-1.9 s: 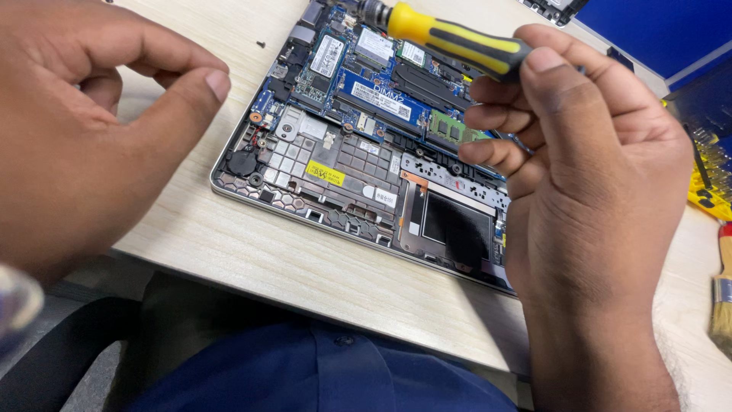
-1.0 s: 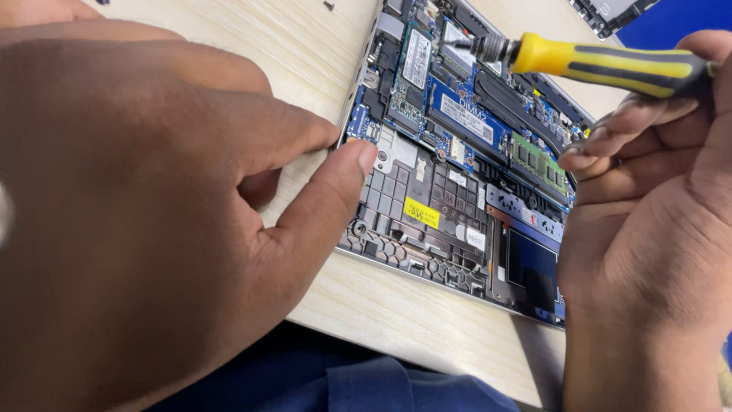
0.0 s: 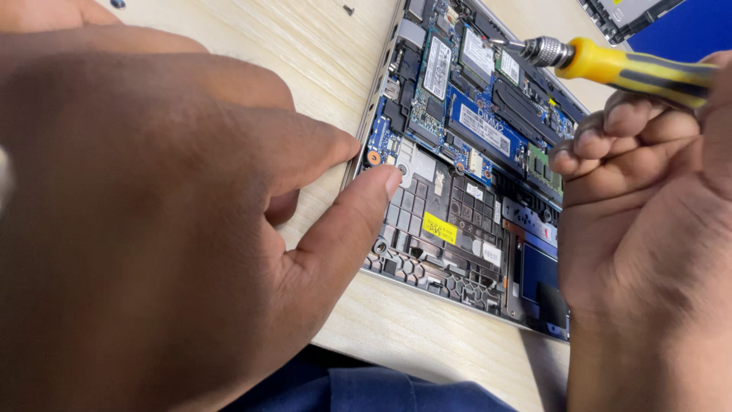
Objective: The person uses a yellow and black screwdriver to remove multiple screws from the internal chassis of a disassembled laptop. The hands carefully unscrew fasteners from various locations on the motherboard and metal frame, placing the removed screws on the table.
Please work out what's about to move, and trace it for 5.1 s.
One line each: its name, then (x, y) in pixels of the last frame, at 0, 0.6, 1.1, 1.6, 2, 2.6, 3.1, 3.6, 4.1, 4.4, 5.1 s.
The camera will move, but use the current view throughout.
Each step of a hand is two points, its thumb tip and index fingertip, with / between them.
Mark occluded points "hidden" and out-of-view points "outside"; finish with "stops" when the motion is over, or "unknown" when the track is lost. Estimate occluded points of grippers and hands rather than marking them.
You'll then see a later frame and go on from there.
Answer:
yellow and black screwdriver: (629, 71) (668, 134) outside outside outside outside outside outside outside outside outside
small flat-head screw: hidden hidden (670, 226) (667, 237) (653, 241) (638, 253) (633, 264) (637, 269) (644, 269) (644, 265) (623, 320)
left hand: (379, 197)/(294, 223) (458, 144)/(445, 137) (667, 249)/(631, 222) (667, 250)/(634, 234) (642, 252)/(623, 237) (633, 268)/(612, 250) (631, 283)/(600, 258) (634, 283)/(607, 260) (642, 287)/(610, 264) (637, 282)/(612, 261) (571, 338)/(603, 285)
right hand: outside/(654, 134) outside/(725, 200) outside outside outside outside outside outside outside outside outside

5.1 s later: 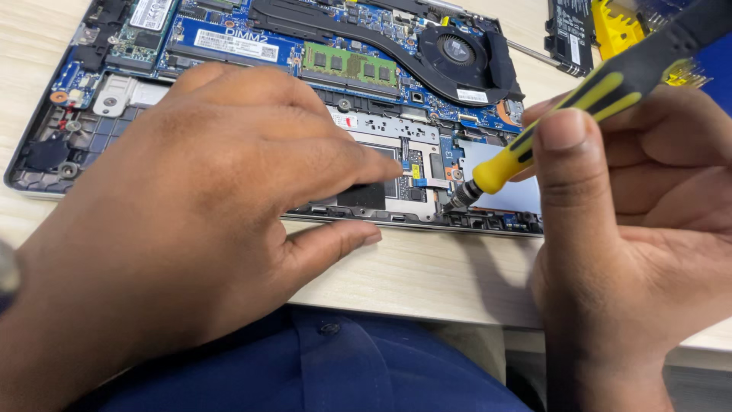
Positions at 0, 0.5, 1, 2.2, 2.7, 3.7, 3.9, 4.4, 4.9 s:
yellow and black screwdriver: (555, 124) (535, 127) (535, 124) (546, 136) (534, 129) (512, 128) (519, 139) (505, 136) (525, 153)
small flat-head screw: (443, 211) (431, 215) (430, 214) (438, 218) (437, 218) (440, 221) (441, 230) (426, 222) (439, 221)
left hand: (368, 249)/(378, 176) (368, 239)/(383, 155) (363, 238)/(379, 152) (373, 245)/(387, 161) (372, 243)/(390, 160) (361, 240)/(376, 164) (358, 233)/(373, 151) (347, 219)/(364, 139) (362, 220)/(378, 146)
right hand: (567, 134)/(574, 128) (536, 117)/(554, 124) (612, 142)/(577, 113) (561, 151)/(707, 62) (561, 130)/(695, 40) (545, 102)/(630, 29) (538, 100)/(637, 31) (548, 117)/(653, 56) (572, 103)/(667, 57)

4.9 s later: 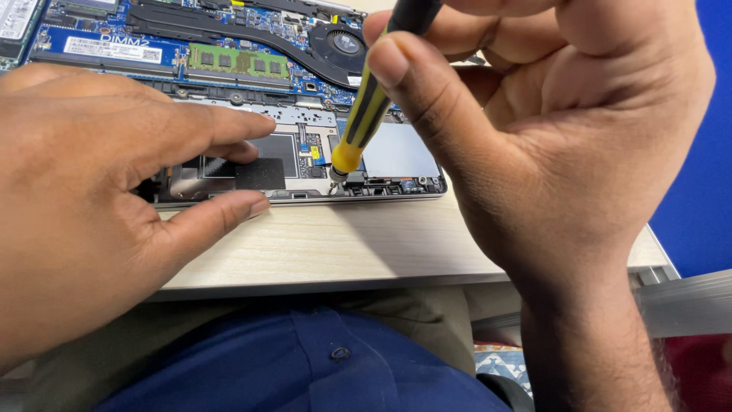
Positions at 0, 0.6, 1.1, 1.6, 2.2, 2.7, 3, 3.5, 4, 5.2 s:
yellow and black screwdriver: (372, 101) (364, 84) (269, 6) outside hidden hidden hidden outside outside outside
left hand: (260, 205)/(259, 124) (260, 188)/(251, 121) (254, 164)/(251, 118) (259, 157)/(257, 112) outside unknown
right hand: (397, 41)/outside (359, 97)/outside (278, 48)/outside (293, 19)/outside unknown

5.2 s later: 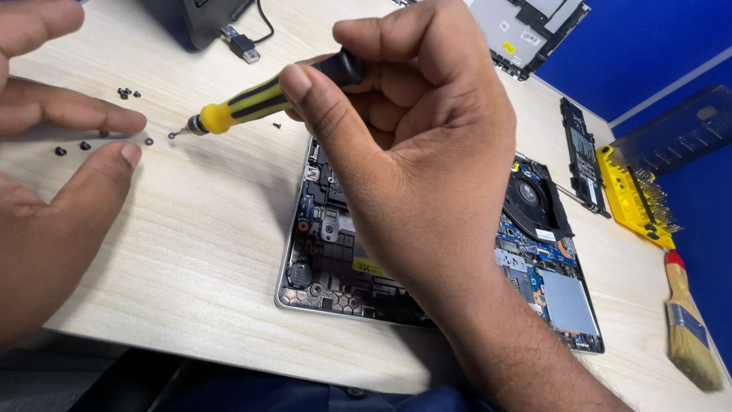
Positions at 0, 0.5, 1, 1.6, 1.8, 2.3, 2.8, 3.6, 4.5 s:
yellow and black screwdriver: (258, 100) (428, 143) (566, 192) (588, 200) (583, 202) (572, 209) (581, 202) (610, 217) (573, 235)
small flat-head screw: (172, 135) (295, 152) (409, 172) (430, 180) (430, 184) (429, 203) (439, 216) (483, 249) (453, 287)
left hand: (135, 179)/(144, 133) (265, 180)/(238, 53) (449, 204)/(462, 103) (482, 196)/(487, 112) (481, 197)/(487, 112) (485, 220)/(490, 118) (484, 235)/(485, 127) (469, 252)/(484, 165) (470, 302)/(514, 232)
right hand: (306, 79)/(355, 74) (511, 124)/(554, 120) (667, 189)/(694, 189) (689, 207)/(712, 200) (686, 206)/(703, 198) (666, 193)/(675, 189) (616, 206)/(677, 156) (636, 214)/(718, 160) (566, 241)/(677, 172)

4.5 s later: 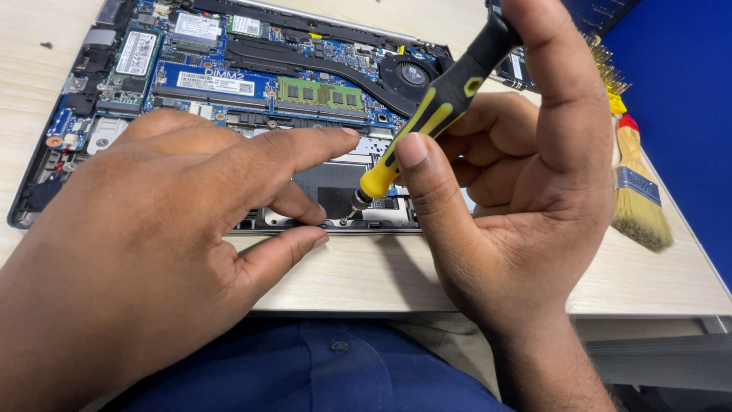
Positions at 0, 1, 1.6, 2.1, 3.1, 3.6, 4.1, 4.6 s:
yellow and black screwdriver: (421, 129) (397, 140) (400, 146) (408, 149) (386, 142) (382, 142) (385, 154) (382, 148)
small flat-head screw: (344, 221) (346, 225) (344, 228) (343, 230) (340, 234) (334, 233) stops
left hand: (322, 237)/(343, 140) (326, 239)/(349, 143) (318, 245)/(354, 143) (322, 250)/(358, 143) (315, 253)/(341, 156) (314, 252)/(335, 156) (311, 250)/(337, 153) (310, 255)/(339, 155)
right hand: (411, 138)/(531, 10) (395, 124)/(484, 11) (388, 135)/(497, 29) (381, 154)/(477, 48) (403, 127)/(469, 40) (396, 125)/(475, 43) (368, 126)/(466, 34) (367, 116)/(472, 44)

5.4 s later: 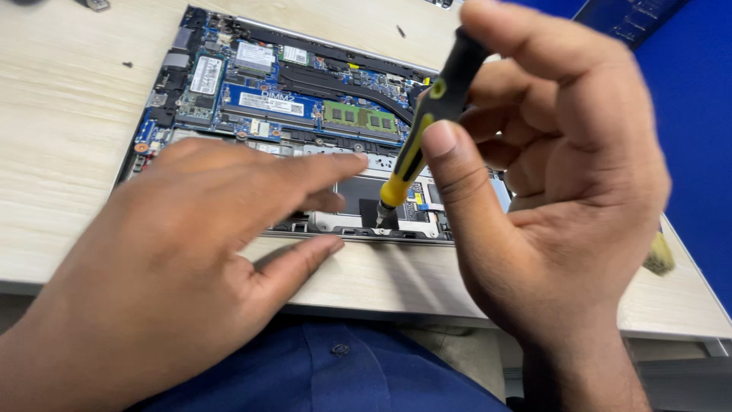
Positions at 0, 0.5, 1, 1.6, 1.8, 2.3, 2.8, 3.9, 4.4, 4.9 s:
yellow and black screwdriver: (419, 140) (247, 94) (231, 85) (223, 89) (264, 66) (384, 63) (409, 71) (430, 70) (433, 72) (419, 111)
small flat-head screw: hidden hidden hidden hidden (139, 72) (232, 58) (271, 72) (296, 91) (303, 99) (328, 208)
left hand: (326, 252)/(345, 155) (22, 124)/outside (50, 149)/outside (38, 143)/outside (84, 126)/(48, 34) (225, 74)/(229, 68) (254, 75)/(254, 82) (272, 104)/(270, 98) (283, 111)/(280, 104) (290, 181)/(282, 171)
right hand: (434, 119)/(501, 23) (295, 85)/(374, 39) (280, 85)/(349, 69) (287, 86)/(346, 77) (334, 66)/(405, 63) (480, 67)/(533, 50) (507, 77)/(556, 65) (534, 47)/(553, 43) (514, 51)/(550, 38) (468, 80)/(528, 21)

